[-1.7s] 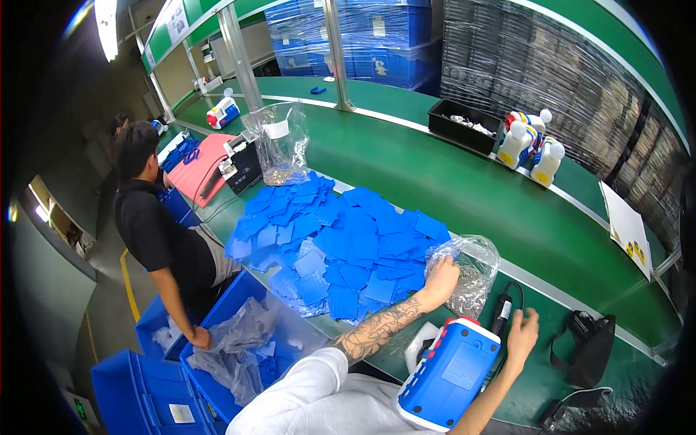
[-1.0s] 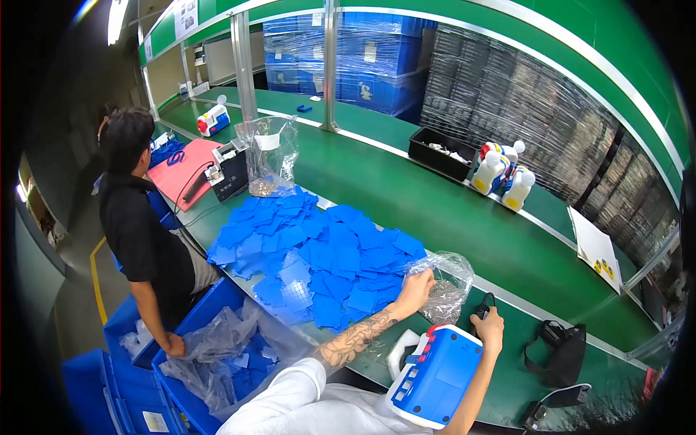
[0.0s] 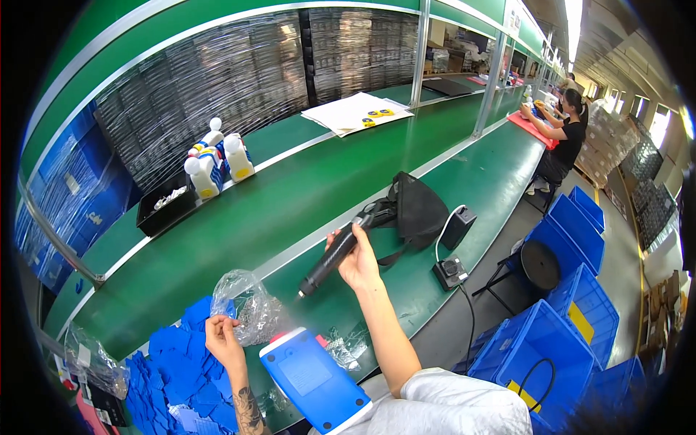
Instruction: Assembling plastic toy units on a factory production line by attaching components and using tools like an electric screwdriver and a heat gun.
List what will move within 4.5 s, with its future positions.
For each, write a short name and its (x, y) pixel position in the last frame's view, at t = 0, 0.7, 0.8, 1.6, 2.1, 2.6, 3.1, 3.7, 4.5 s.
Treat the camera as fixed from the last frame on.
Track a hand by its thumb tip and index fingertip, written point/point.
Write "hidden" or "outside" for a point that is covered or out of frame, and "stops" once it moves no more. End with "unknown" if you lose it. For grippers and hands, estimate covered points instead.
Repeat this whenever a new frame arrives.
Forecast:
black electric screwdriver: (333, 256) (377, 288) (376, 304) (376, 336) (371, 334) (349, 335) (393, 289) (387, 297) (348, 335)
left hand: (226, 318)/(226, 319) (260, 335)/(253, 328) (266, 341)/(258, 333) (279, 352)/(270, 343) (284, 354)/(282, 343) (294, 363)/(296, 343) (289, 351)/(287, 340) (253, 321)/(252, 310) (254, 323)/(248, 326)
right hand: (358, 223)/(339, 231) (464, 259)/(398, 225) (468, 286)/(397, 245) (485, 349)/(401, 288) (473, 350)/(392, 288) (430, 344)/(350, 294) (478, 287)/(403, 226) (471, 306)/(394, 238) (411, 363)/(365, 282)

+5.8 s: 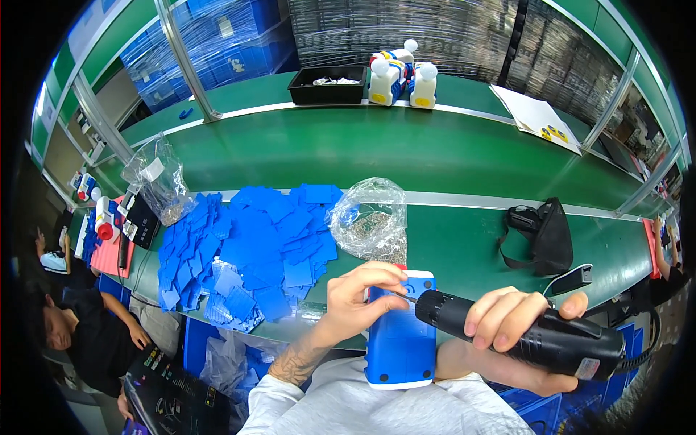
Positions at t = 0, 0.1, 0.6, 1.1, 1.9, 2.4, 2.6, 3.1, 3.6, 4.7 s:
blue and white plastic toy with red cap: (401, 332) (403, 332) (404, 335) (405, 339) (405, 342) (405, 338) (407, 335) (372, 323) (359, 322) (382, 268)
black electric screwdriver: (520, 332) (521, 323) (517, 290) (509, 278) (494, 272) (491, 270) (505, 279) (476, 247) (456, 246) (465, 255)
left hand: (405, 303)/(394, 278) (411, 306)/(409, 278) (419, 309)/(429, 278) (416, 309)/(423, 269) (416, 311)/(420, 271) (416, 312)/(421, 269) (414, 309)/(416, 271) (357, 291)/(357, 259) (343, 305)/(331, 270) (380, 329)/(417, 344)
right hand: (569, 396)/(574, 300) (566, 385)/(564, 286) (553, 335)/(519, 237) (545, 314)/(502, 225) (509, 319)/(474, 230) (483, 325)/(467, 231) (559, 315)/(524, 230) (465, 236)/(485, 221) (453, 244)/(466, 225) (461, 247)/(435, 241)

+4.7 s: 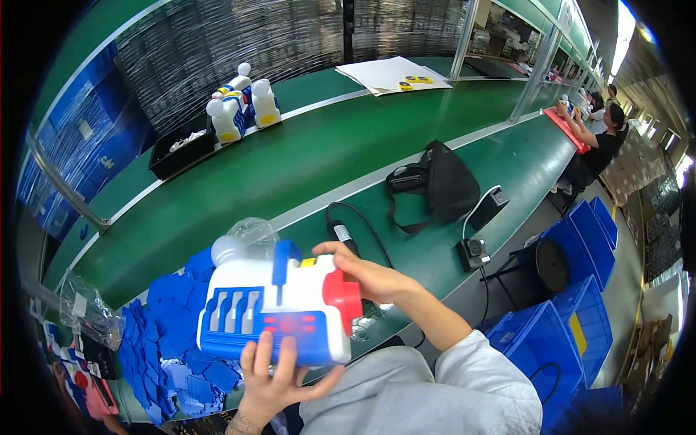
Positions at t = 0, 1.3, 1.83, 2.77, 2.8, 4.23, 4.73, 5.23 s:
blue and white plastic toy with red cap: (277, 308) (287, 255) (436, 159) (501, 164) stops
left hand: (305, 363)/(338, 365) (350, 349)/(381, 353) (303, 342)/(304, 317) (313, 354)/(307, 333) (312, 354)/(306, 333) (309, 353)/(309, 346) (309, 352)/(310, 346) unknown
right hand: (331, 254)/(312, 257) (231, 256)/(207, 237) (513, 176)/(501, 155) (502, 174)/(520, 163) (501, 173)/(520, 162) (367, 228)/(367, 214) stops

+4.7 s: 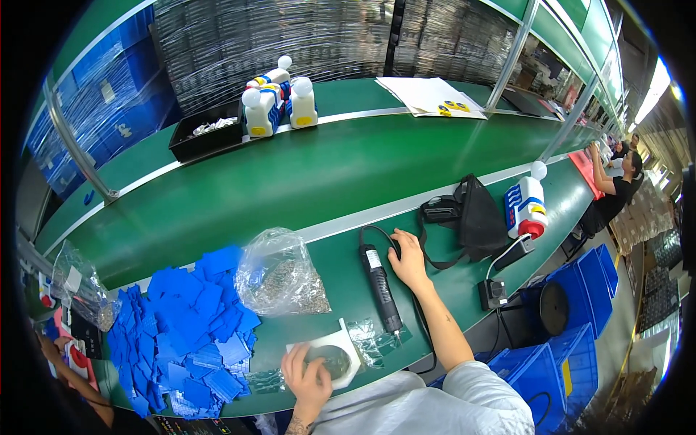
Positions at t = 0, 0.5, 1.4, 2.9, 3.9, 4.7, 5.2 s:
right hand: (392, 250)/(394, 236) (391, 250)/(393, 236) (380, 245)/(379, 237) (387, 243)/(387, 235) (394, 248)/(395, 237) (393, 250)/(390, 236) (406, 243)/(404, 230)

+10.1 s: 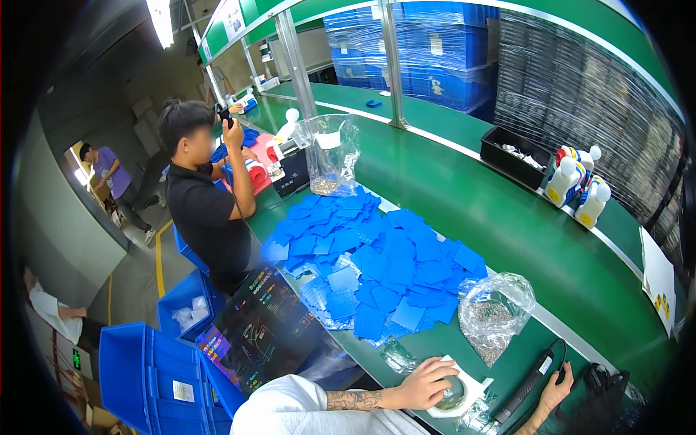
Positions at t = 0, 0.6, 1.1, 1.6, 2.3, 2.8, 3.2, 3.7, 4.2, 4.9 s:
left hand: (442, 389)/(446, 387) (443, 388)/(447, 386) (445, 388)/(448, 385) (451, 388)/(448, 385) (458, 389)/(459, 382) (457, 392)/(460, 384) (443, 390)/(445, 387) (427, 386)/(434, 384) stops

